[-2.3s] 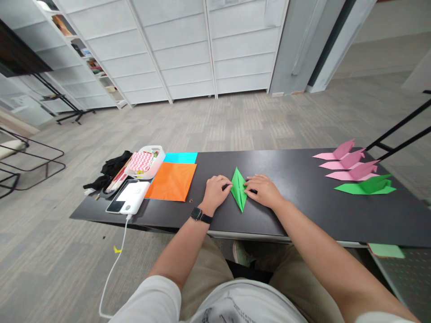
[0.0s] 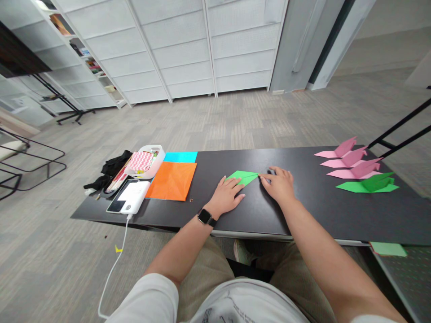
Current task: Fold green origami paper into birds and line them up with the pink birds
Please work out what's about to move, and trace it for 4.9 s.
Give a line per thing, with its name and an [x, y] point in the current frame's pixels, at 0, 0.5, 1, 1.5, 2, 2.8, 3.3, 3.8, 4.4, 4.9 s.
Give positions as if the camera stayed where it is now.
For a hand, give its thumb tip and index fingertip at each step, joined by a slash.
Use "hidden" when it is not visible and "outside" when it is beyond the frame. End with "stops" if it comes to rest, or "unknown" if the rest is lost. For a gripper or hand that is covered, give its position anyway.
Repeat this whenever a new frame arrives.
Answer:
left hand: [244, 195]/[245, 187] [244, 195]/[245, 187] [245, 195]/[245, 187] [245, 194]/[245, 187] [241, 193]/[247, 189] [241, 191]/[247, 187] [242, 192]/[247, 188] [234, 184]/[243, 182] [242, 180]/[240, 175] [237, 176]/[241, 175]
right hand: [262, 177]/[260, 176] [261, 178]/[258, 173] [261, 177]/[259, 170] [252, 184]/[247, 179] [251, 181]/[249, 180] [248, 197]/[246, 184] [253, 187]/[251, 179] [260, 164]/[256, 159] [252, 174]/[245, 170] [248, 173]/[247, 174]

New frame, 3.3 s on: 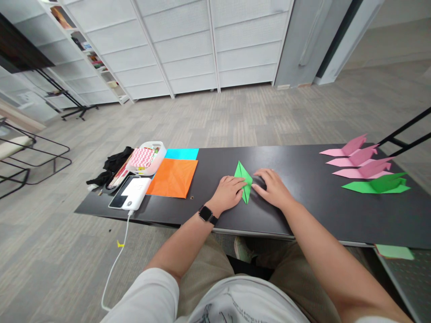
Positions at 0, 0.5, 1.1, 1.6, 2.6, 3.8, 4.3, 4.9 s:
partly folded green origami paper: [243, 181] [243, 174] [245, 167] stops
left hand: [243, 190]/[248, 186] [236, 182]/[245, 180] [243, 178]/[242, 172] [239, 174]/[243, 173] [240, 173]/[240, 172] [239, 173]/[243, 175] [243, 176]/[247, 174] [238, 173]/[237, 177]
right hand: [254, 186]/[253, 177] [262, 161]/[258, 157] [254, 172]/[246, 168] [250, 171]/[249, 172] [248, 172]/[250, 172] [254, 170]/[252, 163] [250, 169]/[248, 167] [250, 169]/[248, 167]

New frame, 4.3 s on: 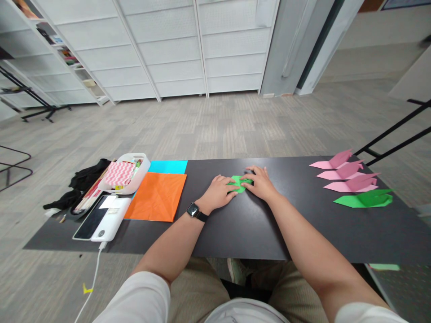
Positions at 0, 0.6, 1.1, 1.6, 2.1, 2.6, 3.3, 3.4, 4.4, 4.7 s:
left hand: [237, 193]/[240, 191] [232, 191]/[230, 195] [235, 195]/[240, 194] [236, 192]/[237, 185] [231, 192]/[239, 188] [229, 193]/[237, 191] stops
right hand: [243, 184]/[241, 181] [243, 184]/[241, 181] [244, 184]/[241, 179] [241, 185]/[239, 181] [243, 185]/[238, 183] [249, 182]/[240, 184] [240, 189]/[241, 190] [241, 188]/[241, 190] [243, 185]/[242, 185] [244, 184]/[242, 180]

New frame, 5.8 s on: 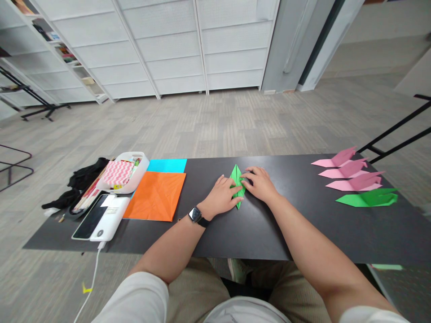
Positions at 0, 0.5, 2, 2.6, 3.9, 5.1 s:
left hand: [242, 200]/[243, 189] [239, 195]/[242, 188] [237, 195]/[242, 190] [231, 194]/[244, 193] [236, 188]/[238, 183] [229, 190]/[228, 183]

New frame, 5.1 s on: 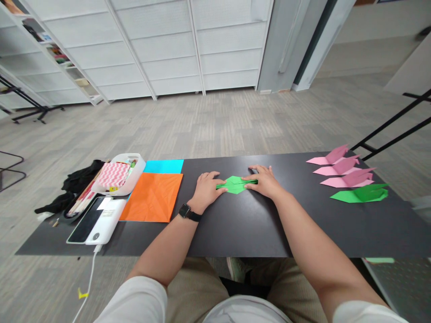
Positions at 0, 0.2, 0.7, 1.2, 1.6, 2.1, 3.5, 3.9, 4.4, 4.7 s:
left hand: [226, 189]/[225, 183] [226, 189]/[225, 183] [226, 189]/[226, 182] [230, 192]/[233, 184] [230, 190]/[234, 190] [227, 182]/[230, 184] [231, 185]/[231, 184] [228, 181]/[227, 182] [234, 190]/[236, 187] [234, 194]/[239, 191]

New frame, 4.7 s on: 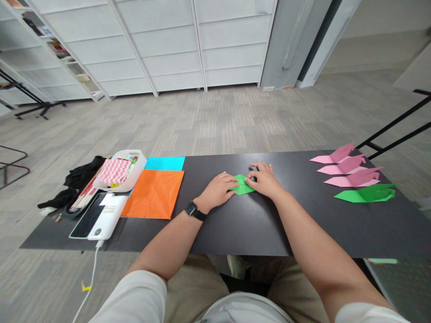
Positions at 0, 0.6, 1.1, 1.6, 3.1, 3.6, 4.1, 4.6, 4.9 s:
right hand: [246, 180]/[248, 181] [241, 185]/[240, 182] [243, 182]/[244, 183] [243, 183]/[244, 184] [243, 182]/[241, 178] [243, 183]/[242, 170] [248, 176]/[246, 171] [243, 182]/[240, 180] [242, 182]/[240, 180]

